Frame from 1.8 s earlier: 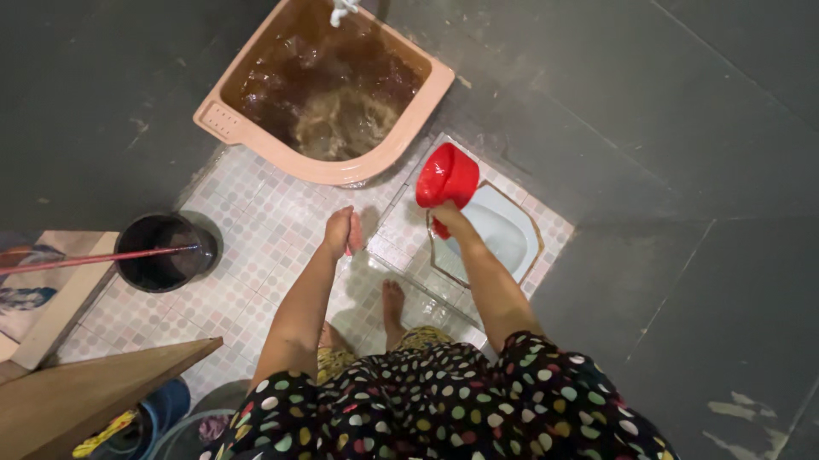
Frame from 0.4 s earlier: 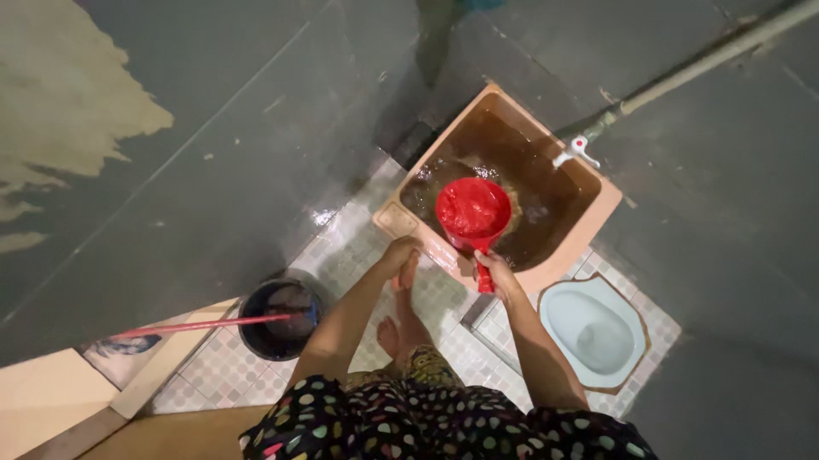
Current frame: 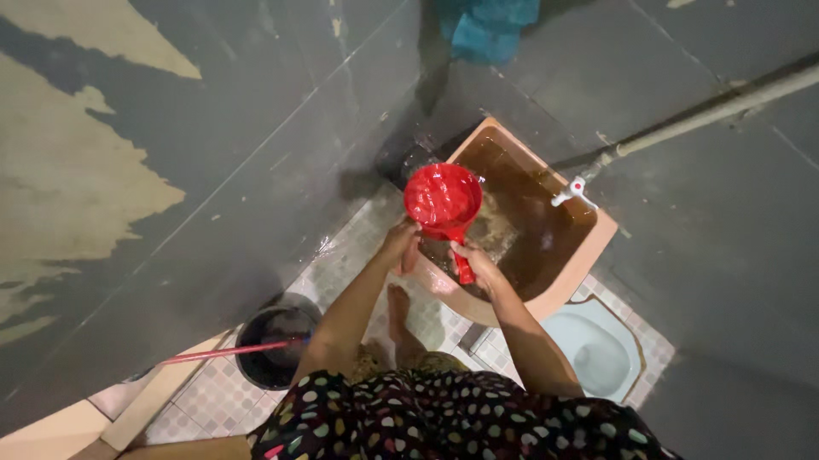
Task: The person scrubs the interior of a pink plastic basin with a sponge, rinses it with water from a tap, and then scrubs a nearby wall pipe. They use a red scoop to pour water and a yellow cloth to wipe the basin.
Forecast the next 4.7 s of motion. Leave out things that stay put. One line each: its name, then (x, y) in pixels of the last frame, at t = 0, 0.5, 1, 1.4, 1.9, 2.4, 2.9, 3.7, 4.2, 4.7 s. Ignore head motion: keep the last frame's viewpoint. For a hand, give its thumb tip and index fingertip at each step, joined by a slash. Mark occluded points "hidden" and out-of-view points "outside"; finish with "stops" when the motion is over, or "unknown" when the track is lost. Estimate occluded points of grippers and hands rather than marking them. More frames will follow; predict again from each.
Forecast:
red plastic water scoop: (443, 202) (454, 132) (446, 163) (478, 217) (511, 225) stops
large pink plastic basin: (512, 224) (512, 224) (512, 224) (512, 224) (462, 229) (486, 200) (461, 237) (477, 229) (462, 228) (447, 259)
pink oval scrub brush: (411, 253) (385, 225) (383, 242) (390, 295) (400, 308) (418, 281) (378, 301) (368, 274) (366, 295) (340, 331)
left hand: (419, 224)/(423, 222) (389, 193)/(391, 206) (394, 216)/(396, 228) (409, 265)/(406, 275) (403, 267)/(406, 289) (424, 243)/(429, 259) (389, 261)/(393, 285) (381, 234)/(374, 240) (374, 254)/(378, 268) (353, 294)/(345, 319)
right hand: (454, 243)/(454, 245) (467, 177)/(466, 182) (464, 226)/(463, 223) (466, 256)/(465, 258) (489, 312)/(472, 305) (519, 283)/(501, 274) (479, 324)/(465, 307) (471, 314)/(451, 302) (474, 312)/(455, 304) (449, 325)/(446, 322)

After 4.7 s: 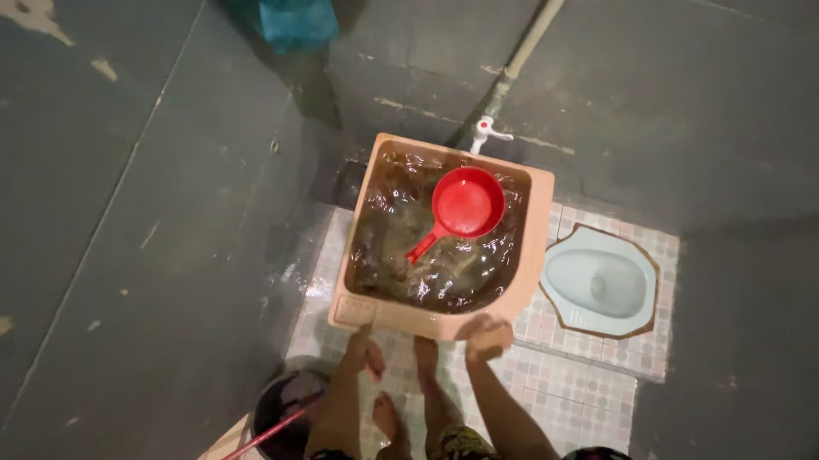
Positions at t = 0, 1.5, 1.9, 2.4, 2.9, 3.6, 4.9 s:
red plastic water scoop: (466, 204) (471, 202) (542, 202) (502, 255) (388, 192) stops
large pink plastic basin: (443, 238) (438, 245) (438, 245) (438, 245) (440, 236) (434, 222) (423, 271)
pink oval scrub brush: (375, 359) (394, 275) (411, 278) (469, 289) (500, 347) (424, 348) (311, 336)
left hand: (369, 318)/(374, 345) (385, 245)/(393, 246) (404, 246)/(419, 255) (466, 256)/(472, 261) (491, 307)/(499, 318) (416, 301)/(427, 312) (306, 288)/(304, 291)
right hand: (473, 299)/(469, 297) (460, 228)/(462, 229) (520, 226)/(523, 233) (518, 260)/(513, 268) (559, 262)/(539, 264) (523, 279)/(509, 274) (339, 297)/(333, 278)

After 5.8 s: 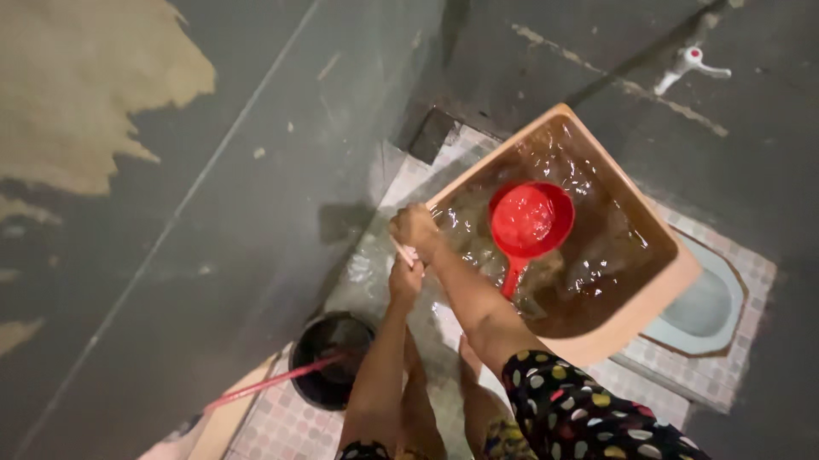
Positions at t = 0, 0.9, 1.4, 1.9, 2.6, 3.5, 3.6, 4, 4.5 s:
large pink plastic basin: (550, 240) (553, 255) (587, 238) stops
pink oval scrub brush: hidden (466, 303) (729, 177) (759, 24) (701, 98) (506, 397) (506, 449) outside outside
left hand: (418, 261)/(412, 252) (452, 266)/(449, 253) (617, 186)/(614, 181) (711, 83)/(686, 56) (684, 65)/(663, 49) (467, 398)/(463, 384) (455, 441)/(452, 426) outside outside
right hand: (398, 233)/(401, 232) (474, 279)/(455, 282) (759, 169)/(734, 151) (775, 12)/(756, 13) (701, 106)/(723, 73) (502, 423)/(475, 400) outside/(469, 445) outside outside

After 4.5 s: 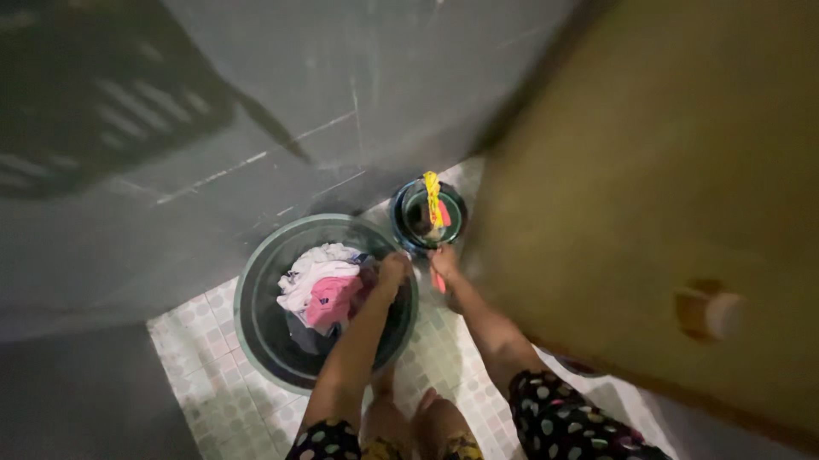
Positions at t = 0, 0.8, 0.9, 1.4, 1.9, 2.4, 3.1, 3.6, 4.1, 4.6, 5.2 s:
pink oval scrub brush: (438, 275) (440, 232) (433, 240) (470, 304) (526, 384) (572, 430) (707, 443) (690, 434) (670, 442) (657, 438) (623, 432)
yellow soap packet: (434, 198) (451, 186) (439, 195) (430, 282) (538, 339) (605, 346) (639, 397) (639, 408) (633, 409) (637, 412) (625, 439)
left hand: (406, 249)/(412, 251) (417, 224)/(421, 224) (417, 225)/(421, 224) (446, 280)/(443, 283) (556, 366)/(548, 319) (606, 374)/(593, 342) (649, 417)/(650, 412) (653, 429)/(646, 406) (652, 433)/(629, 429) (646, 430)/(644, 406) (644, 459)/(624, 445)
right hand: (427, 249)/(428, 247) (438, 201)/(434, 198) (431, 208)/(425, 201) (462, 318)/(461, 281) (521, 342)/(512, 338) (593, 410)/(577, 407) (697, 444)/(731, 423) (735, 431)/(709, 397) (724, 440)/(675, 413) (704, 432)/(660, 416) (664, 421)/(622, 409)

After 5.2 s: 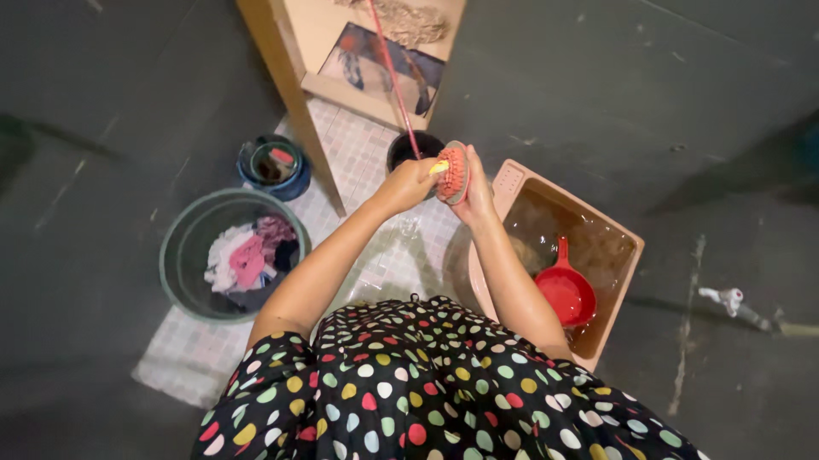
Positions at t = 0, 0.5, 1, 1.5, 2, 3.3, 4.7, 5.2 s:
pink oval scrub brush: (452, 172) (365, 213) (285, 195) (245, 157) (250, 153) hidden (252, 178) (329, 239)
yellow soap packet: (436, 169) (308, 254) (267, 246) (219, 180) (224, 161) (127, 172) (158, 189) (288, 207)
black bucket with wire handle: (271, 164) (271, 164) (271, 164) (271, 164) (271, 164) (109, 120) (98, 161) (250, 204)
left hand: (443, 170)/(438, 173) (357, 206)/(358, 200) (258, 182)/(264, 189) (207, 146)/(206, 148) (215, 122)/(215, 125) (173, 141)/(172, 138) (162, 181)/(163, 185) (295, 210)/(292, 211)
right hand: (474, 148)/(445, 156) (369, 183)/(351, 198) (289, 168)/(283, 179) (235, 142)/(237, 142) (244, 137)/(244, 137) (198, 163)/(204, 151) (234, 160)/(238, 163) (313, 221)/(316, 228)

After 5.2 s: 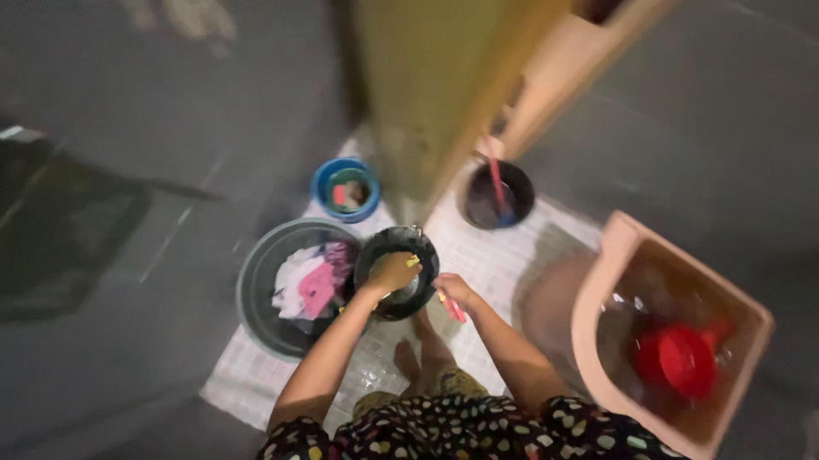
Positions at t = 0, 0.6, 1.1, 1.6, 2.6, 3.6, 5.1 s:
pink oval scrub brush: (452, 305) (603, 351) (639, 325) (641, 289) hidden (621, 247) hidden
yellow soap packet: (409, 263) (549, 268) (567, 273) (562, 279) (660, 246) (681, 251) (584, 268)
black bucket with wire handle: (397, 271) (622, 290) (647, 256) stops
left hand: (418, 268)/(412, 268) (562, 270)/(556, 254) (583, 268)/(566, 239) (577, 271)/(562, 243) (663, 262)/(671, 251) (663, 258)/(656, 263) (595, 266)/(578, 271)
right hand: (432, 281)/(434, 288) (614, 320)/(610, 322) (640, 289)/(633, 298) (645, 258)/(647, 261) (625, 260)/(619, 257) (686, 240)/(675, 237) (624, 251)/(630, 269)

